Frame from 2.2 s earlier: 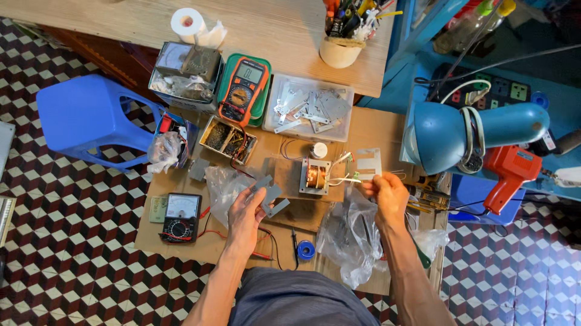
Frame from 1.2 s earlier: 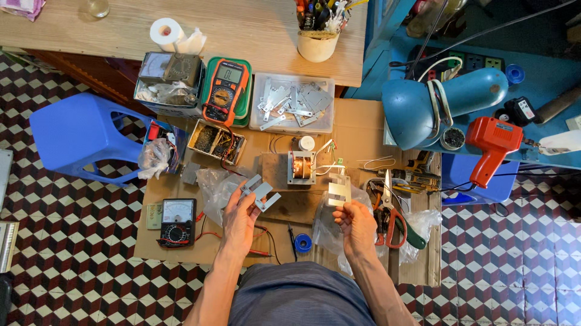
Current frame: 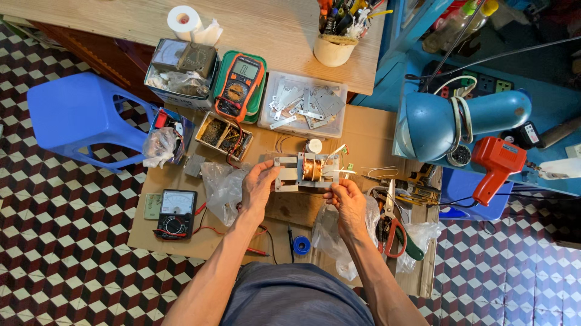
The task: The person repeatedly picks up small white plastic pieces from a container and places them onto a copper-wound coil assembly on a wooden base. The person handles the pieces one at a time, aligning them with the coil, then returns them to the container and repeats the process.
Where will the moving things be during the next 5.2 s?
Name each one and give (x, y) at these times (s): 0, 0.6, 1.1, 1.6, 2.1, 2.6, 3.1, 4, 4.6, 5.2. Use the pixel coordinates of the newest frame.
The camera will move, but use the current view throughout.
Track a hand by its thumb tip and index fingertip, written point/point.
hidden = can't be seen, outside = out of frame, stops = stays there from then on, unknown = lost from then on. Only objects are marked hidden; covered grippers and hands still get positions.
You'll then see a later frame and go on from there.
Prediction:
E-shaped metal plate: (288, 174) (292, 168) (294, 168) (301, 169) (311, 169) hidden hidden hidden hidden hidden
E-shaped metal plate: hidden hidden hidden hidden hidden hidden hidden (328, 117) (345, 120) (325, 114)
left hand: (277, 168)/(275, 163) (279, 162)/(279, 157) (285, 162)/(282, 158) (291, 161)/(290, 158) (298, 173)/(298, 163) (287, 163)/(285, 147) (314, 146)/(319, 120) (306, 131)/(301, 126) (306, 117)/(297, 105) (299, 116)/(303, 110)
right hand: (335, 185)/(332, 181) (333, 183)/(332, 177) (327, 186)/(330, 173) (326, 189)/(331, 174) (323, 190)/(330, 175) (346, 203)/(346, 192) (361, 143)/(363, 138) (332, 129)/(343, 121) (347, 128)/(347, 129) (326, 125)/(321, 124)

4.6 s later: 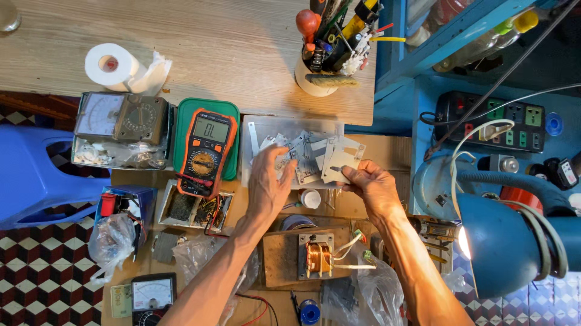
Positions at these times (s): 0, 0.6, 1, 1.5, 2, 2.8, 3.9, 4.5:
E-shaped metal plate: (343, 160) (327, 188) (354, 260) (378, 297) (356, 274) (333, 231) (319, 227) hidden
E-shaped metal plate: (300, 157) (297, 198) (285, 252) (262, 233) (233, 252) (254, 283) (270, 238) (286, 229)
E-shaped metal plate: hidden hidden (276, 263) (264, 248) (278, 262) stops
left hand: (296, 164)/(282, 148) (295, 205)/(296, 183) (279, 259)/(279, 241) (251, 224)/(248, 233) (211, 252)/(211, 246) (236, 303)/(236, 290) (257, 255)/(256, 242) (271, 242)/(271, 231)
right hand: (347, 170)/(347, 171) (331, 205)/(323, 198) (363, 280)/(345, 267) (385, 312)/(372, 305) (363, 284)/(357, 269) (341, 239)/(334, 236) (329, 237)/(324, 233) (330, 257)/(330, 240)

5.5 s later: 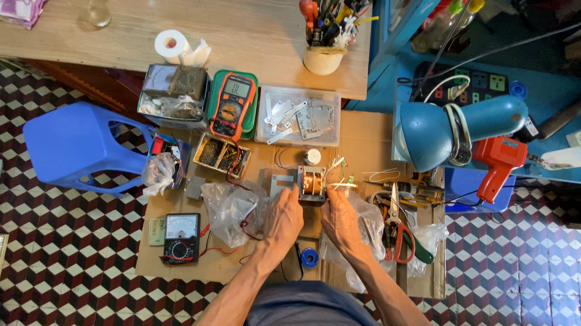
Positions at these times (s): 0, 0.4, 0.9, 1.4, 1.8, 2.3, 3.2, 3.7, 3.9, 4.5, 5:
E-shaped metal plate: hidden hidden hidden (279, 135) (265, 135) (247, 155) (282, 185) (280, 191) (278, 193) (285, 187) (289, 187)
E-shaped metal plate: hidden hidden hidden hidden hidden (304, 120) (383, 193) (340, 202) (336, 192) (329, 189) (324, 189)
left hand: (295, 203)/(294, 185) (301, 151)/(297, 129) (301, 152)/(302, 115) (285, 155)/(275, 124) (250, 135)/(260, 139) (247, 160)/(254, 161) (274, 191)/(278, 184) (271, 195)/(271, 182) (269, 198)/(267, 184) (277, 192)/(277, 179) (278, 192)/(277, 178)
right hand: (328, 203)/(325, 190) (377, 222)/(372, 210) (350, 150)/(350, 141) (311, 133)/(317, 114) (311, 138)/(314, 124) (312, 134)/(311, 126) (394, 201)/(392, 194) (352, 206)/(351, 199) (347, 198)/(345, 192) (339, 196)/(335, 190) (334, 196)/(331, 192)

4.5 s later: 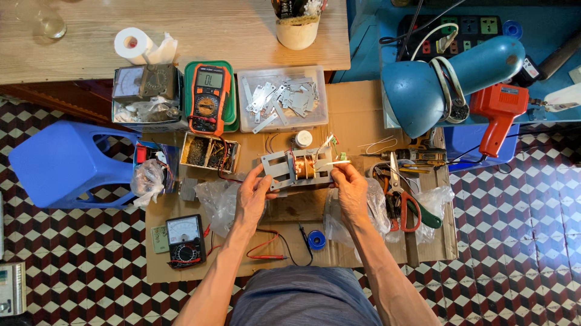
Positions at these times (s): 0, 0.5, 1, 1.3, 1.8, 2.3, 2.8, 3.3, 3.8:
E-shaped metal plate: (277, 170) (281, 170) (285, 168) (294, 167) (300, 167) hidden hidden hidden hidden
E-shaped metal plate: hidden hidden hidden hidden hidden hidden (287, 111) (258, 118) (248, 164)
left hand: (269, 177)/(267, 164) (270, 177)/(267, 163) (276, 173)/(274, 160) (285, 170)/(283, 159) (281, 177)/(277, 153) (288, 115)/(290, 93) (277, 120)/(276, 99) (255, 126)/(249, 129) (243, 167)/(244, 172)
right hand: (333, 170)/(329, 165) (328, 171)/(324, 168) (324, 172)/(322, 167) (324, 172)/(321, 166) (328, 185)/(325, 167) (358, 137)/(354, 133) (310, 103)/(309, 91) (295, 108)/(296, 92) (296, 115)/(297, 93)

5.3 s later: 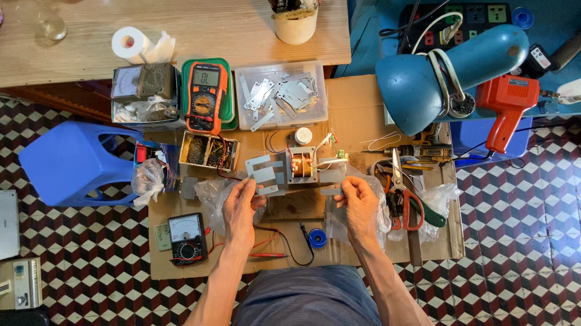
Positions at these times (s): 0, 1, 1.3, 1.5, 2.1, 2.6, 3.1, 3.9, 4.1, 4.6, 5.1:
E-shaped metal plate: (262, 175) (274, 169) (279, 166) (280, 167) (283, 166) (284, 164) (285, 165) (299, 161) hidden hidden hidden
E-shaped metal plate: (332, 177) (323, 165) (316, 165) (311, 165) hidden hidden hidden hidden hidden hidden hidden
left hand: (250, 184)/(253, 181) (259, 172)/(267, 173) (264, 171)/(273, 171) (264, 171)/(274, 170) (266, 170)/(270, 170) (270, 167)/(274, 167) (273, 166)/(274, 167) (285, 171)/(284, 162) (288, 183)/(286, 163) (275, 127)/(267, 113) (297, 118)/(281, 99)
right hand: (346, 182)/(343, 180) (336, 169)/(332, 167) (329, 169)/(325, 167) (323, 175)/(321, 168) (316, 181)/(320, 166) (316, 183)/(322, 165) (315, 185)/(322, 166) (318, 183)/(322, 164) (320, 182)/(321, 166) (383, 171)/(380, 164) (324, 100)/(322, 93)

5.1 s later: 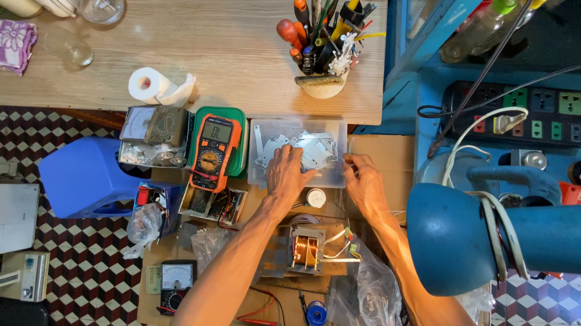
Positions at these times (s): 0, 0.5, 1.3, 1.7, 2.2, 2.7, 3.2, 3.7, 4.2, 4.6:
E-shaped metal plate: hidden (298, 160) (283, 147) (255, 194) (249, 224) (258, 241) (249, 272) (256, 270) (264, 257) (274, 231)
E-shaped metal plate: hidden hidden hidden (296, 155) (334, 164) (417, 279) (349, 251) (340, 236) (343, 232) (346, 228)
left hand: (315, 176)/(300, 152) (292, 173)/(283, 151) (276, 154)/(272, 149) (245, 204)/(244, 199) (241, 234)/(238, 225) (248, 251)/(250, 239) (238, 282)/(243, 270) (244, 282)/(249, 271) (252, 265)/(254, 255) (259, 235)/(263, 230)
right hand: (347, 165)/(347, 156) (316, 173)/(325, 147) (314, 181)/(316, 164) (311, 175)/(310, 165) (353, 168)/(353, 163) (422, 311)/(432, 298) (360, 271)/(362, 260) (351, 253)/(351, 243) (354, 248)/(354, 239) (356, 247)/(356, 237)

